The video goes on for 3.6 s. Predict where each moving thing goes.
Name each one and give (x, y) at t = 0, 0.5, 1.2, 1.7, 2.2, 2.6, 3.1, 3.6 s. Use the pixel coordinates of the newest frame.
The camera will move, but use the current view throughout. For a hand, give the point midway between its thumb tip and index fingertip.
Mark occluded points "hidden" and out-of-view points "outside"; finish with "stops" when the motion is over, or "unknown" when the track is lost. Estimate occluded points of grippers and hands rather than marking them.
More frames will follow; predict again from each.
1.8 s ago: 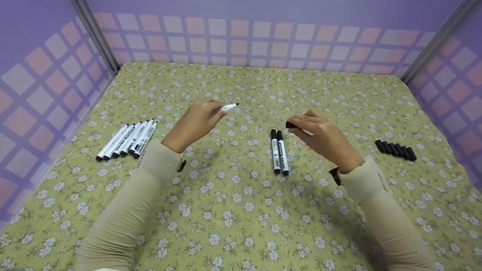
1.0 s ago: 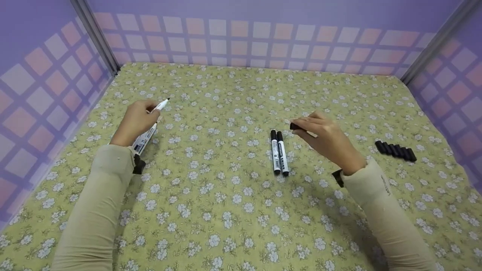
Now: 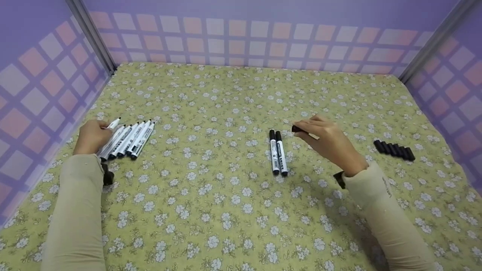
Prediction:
white marker: (109, 128) (109, 133) (110, 133) (106, 138) (103, 143) stops
black marker cap: (297, 129) (298, 130) (303, 130) (319, 122) (356, 113) (383, 114) (405, 123) (416, 135)
left hand: (108, 124) (108, 130) (107, 130) (112, 121) (143, 114) (181, 113) (226, 123) (259, 132)
right hand: (291, 129) (293, 129) (298, 129) (313, 121) (350, 110) (377, 110) (400, 119) (411, 131)

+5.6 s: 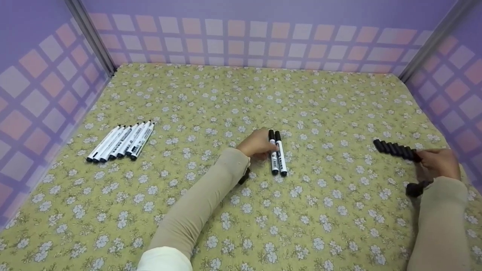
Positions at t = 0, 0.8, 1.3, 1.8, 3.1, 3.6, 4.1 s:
white marker: (273, 154) (271, 154) (271, 151) (270, 149) (247, 127) (247, 121) (251, 123)
black marker cap: (271, 134) (270, 134) (270, 133) (270, 131) (261, 107) (264, 113) (271, 121)
left hand: (273, 145) (270, 145) (268, 138) (267, 136) (252, 113) (252, 116) (258, 121)

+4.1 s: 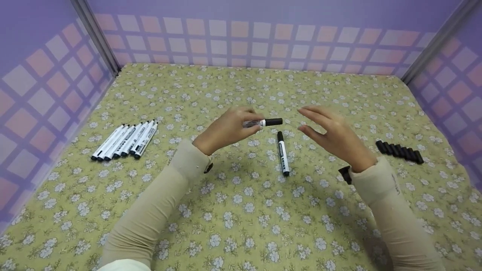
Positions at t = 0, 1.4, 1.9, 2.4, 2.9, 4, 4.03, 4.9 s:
white marker: (255, 123) (259, 134) (261, 135) (261, 135) (261, 134) (230, 114) (228, 112) (158, 114)
black marker cap: (274, 121) (275, 133) (276, 134) (277, 135) (280, 132) (291, 130) (292, 130) (299, 131)
left hand: (262, 122) (266, 130) (269, 132) (269, 132) (267, 132) (233, 112) (231, 111) (161, 108)
right hand: (297, 118) (269, 133) (271, 134) (272, 134) (275, 134) (287, 130) (288, 130) (294, 130)

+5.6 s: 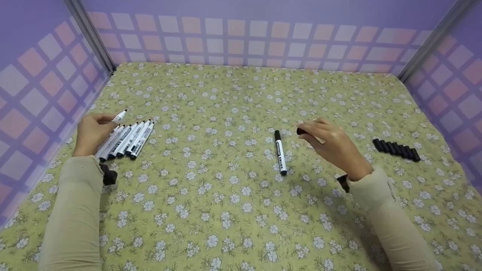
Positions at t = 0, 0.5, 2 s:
white marker: (114, 121) (103, 130) hidden
black marker cap: (301, 131) (303, 133) (318, 127)
left hand: (117, 118) (103, 128) (103, 123)
right hand: (296, 131) (298, 132) (312, 127)

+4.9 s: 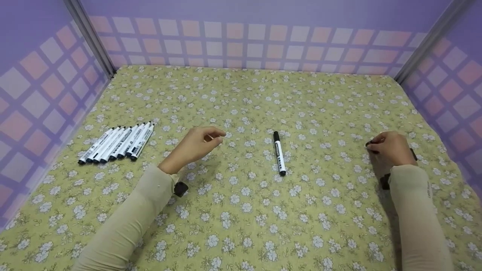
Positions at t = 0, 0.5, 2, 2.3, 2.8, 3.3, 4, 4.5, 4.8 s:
white marker: (279, 154) (279, 154) (279, 154) (280, 155) (281, 155) (278, 154) (272, 143) (262, 123) (256, 120)
black marker cap: (276, 136) (276, 136) (276, 136) (277, 136) (277, 136) (279, 135) (282, 123) (277, 114) (270, 112)
left hand: (222, 135) (224, 135) (274, 140) (275, 136) (276, 133) (278, 141) (277, 127) (268, 116) (262, 113)
right hand: (364, 143) (369, 133) (357, 125) (355, 125) (357, 127) (357, 127) (356, 126) (345, 122) (335, 118)

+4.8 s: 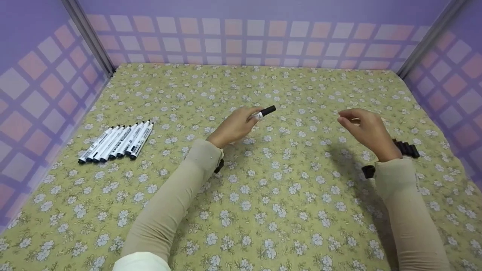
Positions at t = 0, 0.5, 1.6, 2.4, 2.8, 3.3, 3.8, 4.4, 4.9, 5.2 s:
white marker: (254, 118) (251, 118) (258, 130) (258, 135) (258, 136) (258, 134) (255, 130) (223, 115) (188, 110) (175, 113)
black marker cap: (268, 110) (266, 115) (277, 131) (273, 134) (273, 135) (276, 134) (281, 131) (286, 131) (293, 132) (296, 132)
left hand: (260, 110) (256, 114) (261, 128) (262, 133) (262, 135) (261, 134) (254, 131) (226, 116) (193, 109) (177, 110)
right hand: (334, 114) (307, 114) (269, 131) (269, 134) (270, 136) (272, 135) (276, 132) (282, 133) (289, 133) (292, 133)

